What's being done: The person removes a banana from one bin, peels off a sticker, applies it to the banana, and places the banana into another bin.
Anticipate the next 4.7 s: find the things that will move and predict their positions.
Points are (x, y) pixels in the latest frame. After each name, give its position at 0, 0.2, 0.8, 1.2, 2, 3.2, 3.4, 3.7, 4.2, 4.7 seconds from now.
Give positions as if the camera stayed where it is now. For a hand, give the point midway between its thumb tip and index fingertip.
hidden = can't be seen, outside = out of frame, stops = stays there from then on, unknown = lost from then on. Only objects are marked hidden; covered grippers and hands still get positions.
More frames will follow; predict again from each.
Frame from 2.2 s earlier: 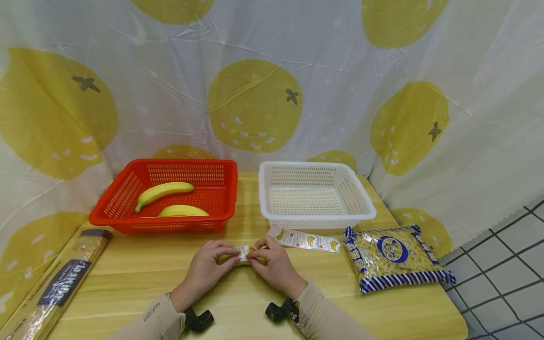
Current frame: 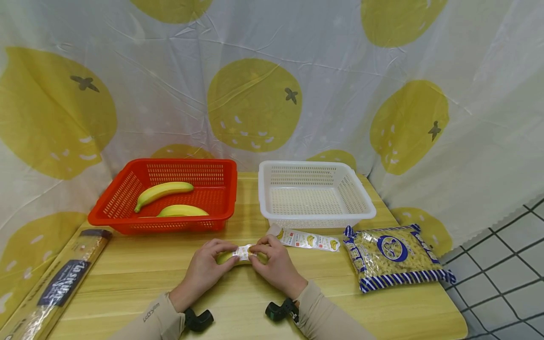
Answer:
yellow banana with green tips: (242, 253) (242, 253) (242, 254) (242, 255) (242, 254) (254, 261) (266, 264) (283, 269) (303, 266) (310, 233)
white printed banana sticker: (243, 252) (244, 252) (245, 253) (244, 255) (244, 252) (256, 259) (269, 261) (284, 267) (306, 265) (314, 232)
left hand: (232, 255) (232, 255) (233, 254) (235, 254) (234, 255) (232, 253) (233, 245) (248, 229) (262, 213) (261, 212)
right hand: (243, 255) (244, 255) (245, 255) (242, 255) (243, 255) (265, 265) (279, 267) (296, 273) (318, 273) (326, 238)

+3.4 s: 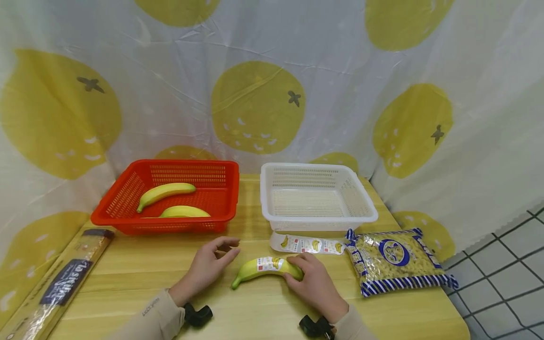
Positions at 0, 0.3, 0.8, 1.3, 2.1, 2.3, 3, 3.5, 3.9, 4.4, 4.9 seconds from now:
yellow banana with green tips: (268, 266) (284, 271) (305, 270) (312, 236) (292, 185) (292, 189) (290, 190) (290, 188) stops
white printed banana sticker: (270, 263) (286, 270) (307, 268) (316, 235) (294, 182) stops
left hand: (234, 246) (249, 231) (263, 215) (262, 214) (263, 215) (263, 215) (263, 215) (263, 215) (263, 214) (242, 191) (184, 169)
right hand: (280, 270) (297, 276) (319, 276) (327, 242) (306, 185) (302, 184) (300, 200) (297, 200) (296, 189) (259, 189) (218, 214)

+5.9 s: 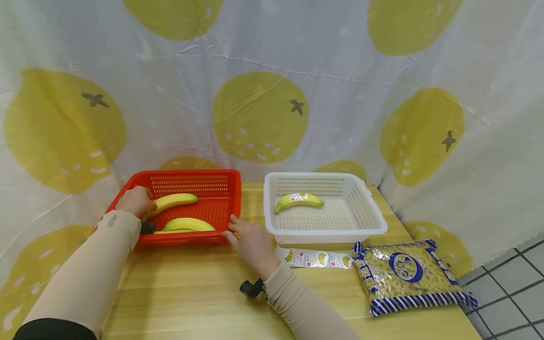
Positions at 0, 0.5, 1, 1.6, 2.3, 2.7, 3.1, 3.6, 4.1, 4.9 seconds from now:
yellow banana with a green stem: (171, 200) (178, 200) (183, 197) (194, 199) (194, 199) (194, 200) (192, 196) (191, 195) (193, 192) (194, 182)
left hand: (145, 208) (151, 213) (156, 208) (161, 211) (161, 211) (160, 211) (161, 209) (156, 198) (161, 189) (159, 177)

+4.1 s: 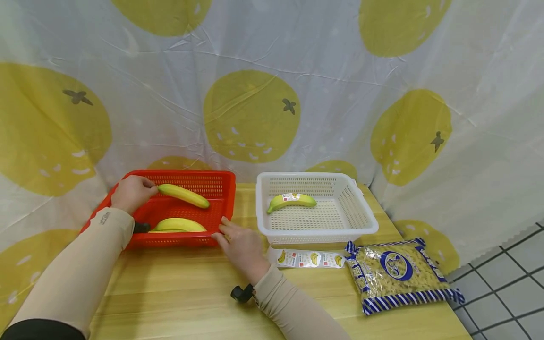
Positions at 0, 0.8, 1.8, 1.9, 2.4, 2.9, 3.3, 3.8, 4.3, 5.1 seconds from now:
yellow banana with a green stem: (184, 194) (183, 184) (237, 258) (239, 265) (225, 294) (225, 303) (227, 306) (223, 311) (229, 316) (229, 316)
white strip of banana stickers: (307, 259) (307, 259) (307, 259) (307, 259) (307, 259) (307, 259) (307, 259) (307, 259) (298, 260) (292, 264)
left hand: (149, 190) (147, 178) (193, 245) (198, 250) (207, 283) (206, 293) (207, 297) (208, 296) (205, 274) (206, 269)
right hand: (208, 231) (214, 227) (263, 246) (265, 254) (261, 280) (263, 289) (265, 294) (273, 271) (287, 255) (282, 261)

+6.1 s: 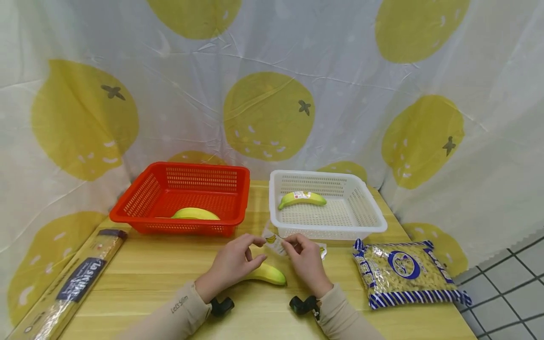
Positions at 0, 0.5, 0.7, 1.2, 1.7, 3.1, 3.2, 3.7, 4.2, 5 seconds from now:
white strip of banana stickers: (283, 246) (276, 249) (275, 250) (273, 251) stops
right hand: (276, 244) (270, 249) (269, 250) (267, 252) stops

